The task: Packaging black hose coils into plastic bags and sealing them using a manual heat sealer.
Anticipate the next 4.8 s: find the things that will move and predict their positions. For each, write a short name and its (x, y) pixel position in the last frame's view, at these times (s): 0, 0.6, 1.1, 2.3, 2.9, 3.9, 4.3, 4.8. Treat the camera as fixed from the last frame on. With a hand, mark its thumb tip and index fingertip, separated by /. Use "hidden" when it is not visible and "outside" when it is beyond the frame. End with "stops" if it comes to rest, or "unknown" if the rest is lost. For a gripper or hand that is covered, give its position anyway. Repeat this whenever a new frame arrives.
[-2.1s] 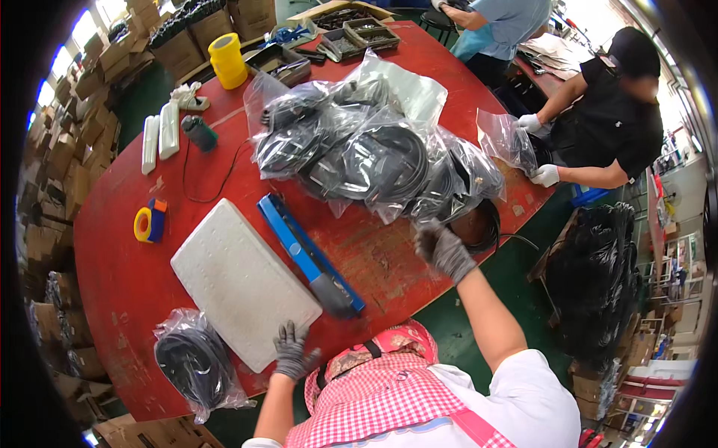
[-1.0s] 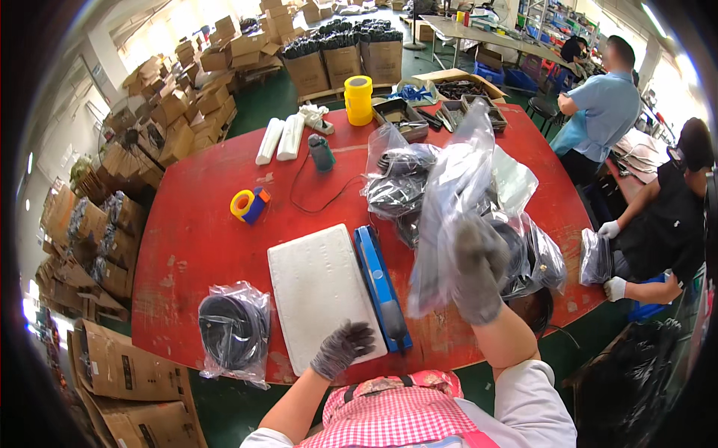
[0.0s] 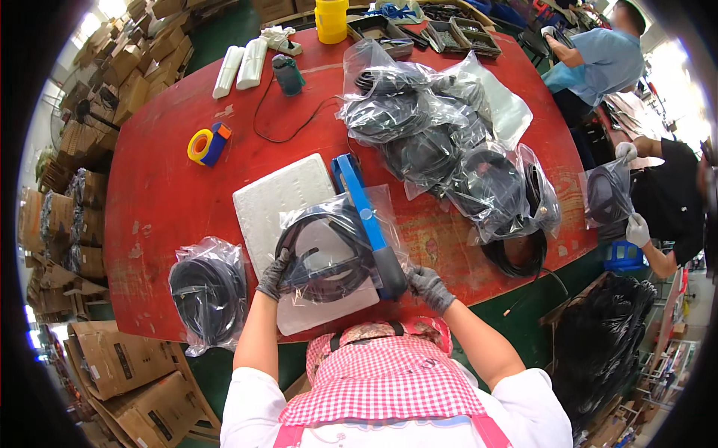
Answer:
bagged black hose coil: (326, 254) (319, 251) (317, 252) (320, 246) (289, 234) (203, 292) (196, 295) (191, 301)
left hand: (283, 250)/(296, 254) (275, 247)/(288, 255) (277, 249)/(284, 255) (331, 269)/(331, 270) (285, 252)/(279, 250) (186, 293)/(162, 282) (193, 291)/(173, 278) (346, 322)/(341, 294)
right hand: (404, 270)/(408, 281) (378, 282)/(384, 253) (381, 280)/(378, 256) (384, 279)/(379, 254) (356, 230)/(355, 204) (220, 304)/(234, 285) (349, 342)/(348, 340) (527, 220)/(508, 226)

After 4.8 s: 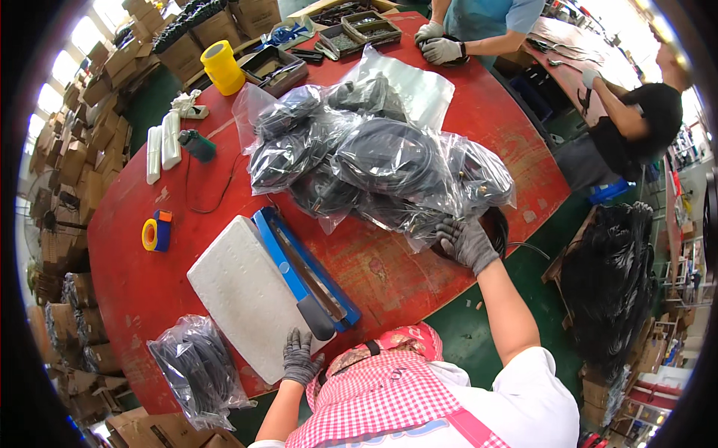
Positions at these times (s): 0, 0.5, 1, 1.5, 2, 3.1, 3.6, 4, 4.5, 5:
bagged black hose coil: (387, 157) (374, 125) (270, 371) (276, 391) (287, 380) (308, 375) (319, 367) (325, 365) (308, 363) (297, 302)
left hand: (322, 357)/(308, 332) (280, 325)/(283, 319) (247, 387)/(255, 353) (229, 360)/(236, 335) (242, 353)/(246, 340) (256, 384)/(266, 345) (268, 370)/(279, 347) (279, 371)/(289, 356) (274, 361)/(278, 349) (266, 304)/(262, 296)
right hand: (467, 206)/(447, 220) (290, 182)/(289, 176) (319, 437)/(318, 426) (269, 399)/(239, 358) (274, 409)/(247, 382) (321, 389)/(298, 359) (318, 350)/(303, 346) (341, 338)/(328, 342) (329, 333)/(313, 340) (330, 260)/(327, 261)

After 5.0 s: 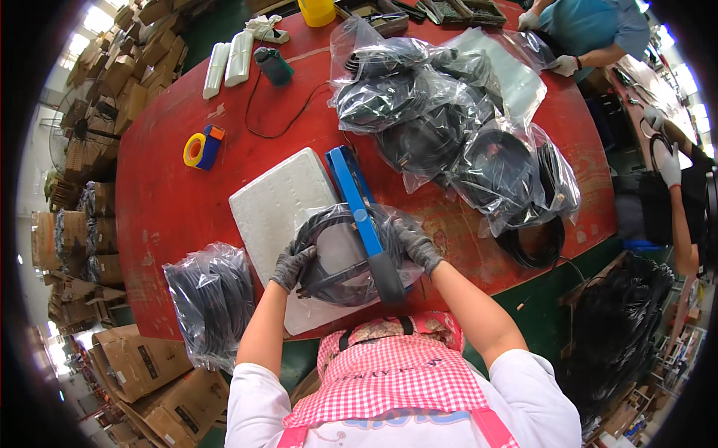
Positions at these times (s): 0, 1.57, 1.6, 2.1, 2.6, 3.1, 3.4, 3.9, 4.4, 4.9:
bagged black hose coil: (346, 254) (323, 245) (321, 243) (312, 249) (315, 246) (316, 246) (320, 241) (327, 265) (290, 321) (202, 311)
left hand: (315, 249)/(311, 240) (289, 247)/(285, 243) (289, 248)/(285, 243) (312, 250)/(276, 233) (333, 257)/(311, 240) (331, 256)/(309, 239) (294, 233)/(270, 218) (296, 279)/(296, 280) (269, 349)/(255, 324) (190, 325)/(187, 317)
right hand: (394, 220)/(390, 220) (380, 271)/(388, 240) (381, 271)/(388, 240) (384, 267)/(389, 240) (383, 268)/(388, 238) (380, 271)/(386, 241) (378, 268)/(383, 238) (391, 301)/(389, 307) (331, 333)/(322, 318) (197, 300)/(221, 298)

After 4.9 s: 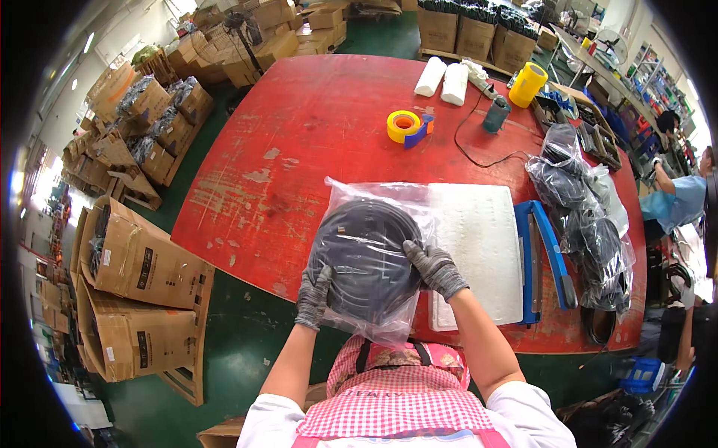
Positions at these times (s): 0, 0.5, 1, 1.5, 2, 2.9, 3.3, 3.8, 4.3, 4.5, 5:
bagged black hose coil: (366, 260) (355, 259) (336, 249) (335, 251) (281, 196) (233, 117) (228, 120) (244, 114) stops
stack of bagged hose coils: (403, 265) (403, 265) (391, 261) (382, 258) (318, 210) (264, 125) (257, 133) (266, 135) stops
left hand: (328, 266)/(318, 257) (322, 266)/(296, 237) (338, 265)/(324, 245) (358, 278)/(331, 254) (286, 201)/(272, 177) (242, 113)/(236, 109) (234, 121)/(237, 123) (362, 310)/(364, 290) (428, 318)/(440, 294) (451, 327)/(461, 303) (448, 328)/(452, 300)
right hand: (406, 242)/(410, 257) (411, 310)/(409, 317) (385, 311)/(388, 303) (379, 285)/(375, 293) (332, 223)/(319, 230) (294, 177)/(289, 185) (346, 319)/(357, 321) (420, 354)/(427, 352) (471, 367)/(473, 365) (527, 351)/(519, 354) (621, 299)/(607, 302)

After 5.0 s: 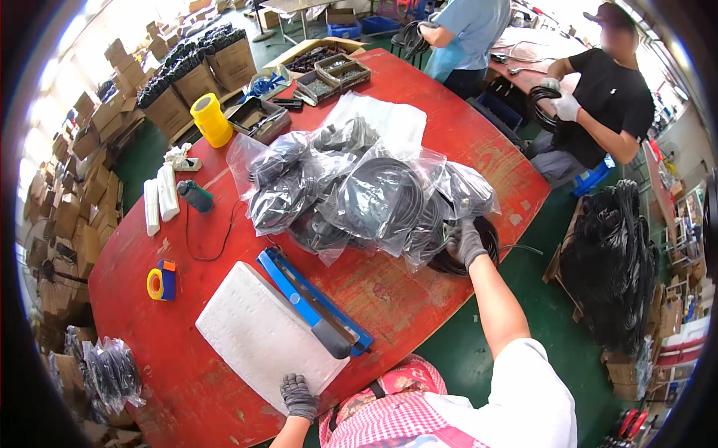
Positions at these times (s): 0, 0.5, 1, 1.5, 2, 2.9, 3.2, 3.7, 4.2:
bagged black hose coil: (467, 193) (457, 154) (199, 366) (276, 418) (298, 346) (281, 344) (282, 343) (283, 338) (286, 338)
left hand: (319, 397)/(299, 376) (321, 396)/(299, 377) (316, 377)/(314, 326) (263, 421)/(267, 407) (271, 349)/(273, 348) (253, 355)/(254, 352) (254, 352)/(255, 347) (255, 349)/(256, 344) (259, 347)/(258, 345)
right hand: (463, 210)/(451, 224) (476, 137)/(480, 150) (525, 420)/outside (341, 401)/(352, 402) (380, 341)/(386, 346) (291, 267)/(297, 268) (299, 266)/(310, 263) (346, 342)/(334, 327) (347, 341)/(334, 327)

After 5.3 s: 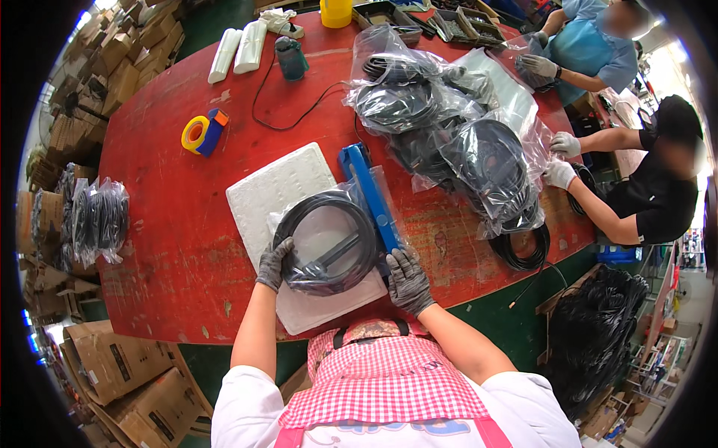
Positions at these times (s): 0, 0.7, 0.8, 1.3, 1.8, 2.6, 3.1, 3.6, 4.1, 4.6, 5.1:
bagged black hose coil: (326, 243) (327, 243) (327, 244) (332, 238) (300, 265) (229, 287) stops
bagged black hose coil: (489, 159) (489, 159) (489, 159) (489, 159) (489, 159) (489, 159) (478, 164) (457, 156) (336, 266) (344, 280) (333, 249)
left hand: (290, 240)/(288, 236) (291, 239)/(290, 237) (291, 239)/(290, 237) (298, 236)/(293, 232) (267, 288)/(255, 277) (210, 303)/(188, 302) (333, 299)/(324, 275) (309, 293)/(306, 283) (310, 290)/(331, 264) (301, 275)/(304, 268) (293, 243)/(292, 240)
right hand: (394, 275)/(392, 256) (396, 274)/(393, 255) (395, 274)/(393, 255) (404, 266)/(406, 248) (461, 239)/(457, 235) (412, 277)/(411, 274) (543, 185)/(536, 191) (502, 139)/(502, 135) (427, 368)/(419, 352) (412, 300)/(415, 315) (435, 240)/(433, 244)

